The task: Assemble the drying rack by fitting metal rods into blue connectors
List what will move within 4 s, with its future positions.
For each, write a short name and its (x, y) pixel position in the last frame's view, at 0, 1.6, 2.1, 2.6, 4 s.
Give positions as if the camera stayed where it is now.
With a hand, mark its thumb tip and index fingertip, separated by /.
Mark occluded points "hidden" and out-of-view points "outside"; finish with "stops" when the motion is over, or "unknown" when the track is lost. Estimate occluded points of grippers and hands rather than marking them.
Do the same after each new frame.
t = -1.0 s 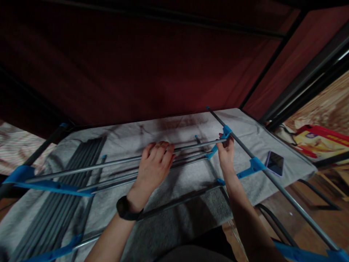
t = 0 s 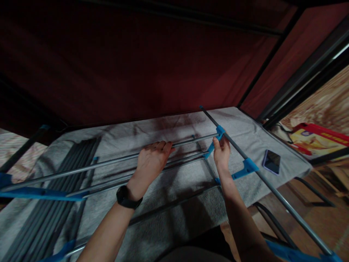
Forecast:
left hand: (172, 150)/(170, 147) (173, 150)/(170, 150) (170, 174)/(178, 166) (161, 175)/(164, 169) (164, 173)/(167, 169)
right hand: (215, 139)/(217, 131) (214, 139)/(214, 134) (211, 153)/(219, 142) (206, 165)/(205, 156) (207, 165)/(205, 158)

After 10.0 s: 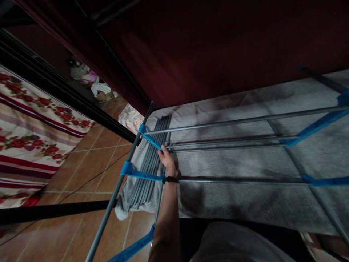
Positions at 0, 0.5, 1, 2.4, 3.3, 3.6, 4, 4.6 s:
drying rack frame with blue connectors: (229, 180) (230, 179) (221, 179) (215, 177) (217, 176) (215, 176) (218, 179) (220, 178)

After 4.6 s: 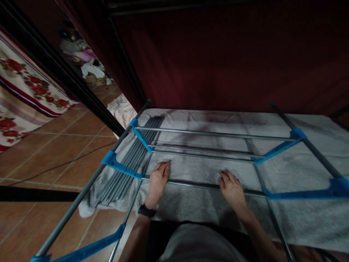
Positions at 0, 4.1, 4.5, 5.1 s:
gray metal rod: hidden hidden (107, 68) (175, 113)

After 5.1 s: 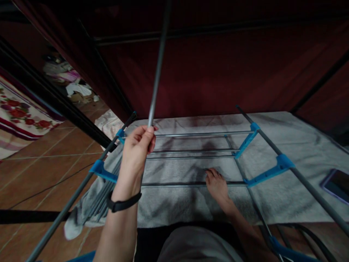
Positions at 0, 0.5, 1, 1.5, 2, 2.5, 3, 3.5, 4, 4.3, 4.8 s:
gray metal rod: (151, 120) (180, 170) (182, 195) (188, 176) (196, 169) (194, 166) (191, 168) stops
left hand: (154, 127)/(156, 131) (172, 184)/(172, 184) (178, 198)/(179, 196) (184, 180)/(186, 179) (173, 172)/(175, 172) (168, 170)/(170, 168) (166, 172)/(166, 170) (164, 170)/(166, 169) stops
right hand: (208, 177)/(205, 174) (210, 176)/(204, 172) (218, 174)/(216, 170) (230, 167)/(230, 165) (235, 167)/(234, 164) (230, 163)/(230, 162) (229, 165)/(229, 164) stops

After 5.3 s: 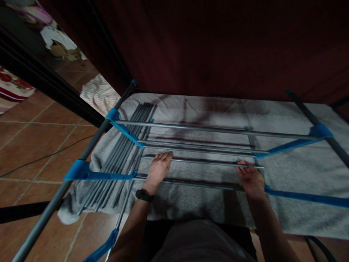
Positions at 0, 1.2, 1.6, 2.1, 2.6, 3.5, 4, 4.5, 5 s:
left hand: (170, 161)/(173, 160) (173, 162)/(173, 160) (174, 163)/(174, 160) (174, 162)/(174, 161) (175, 163)/(173, 162) (175, 163)/(174, 161) (175, 162)/(173, 161) (178, 163)/(173, 165) (175, 161)/(171, 165)

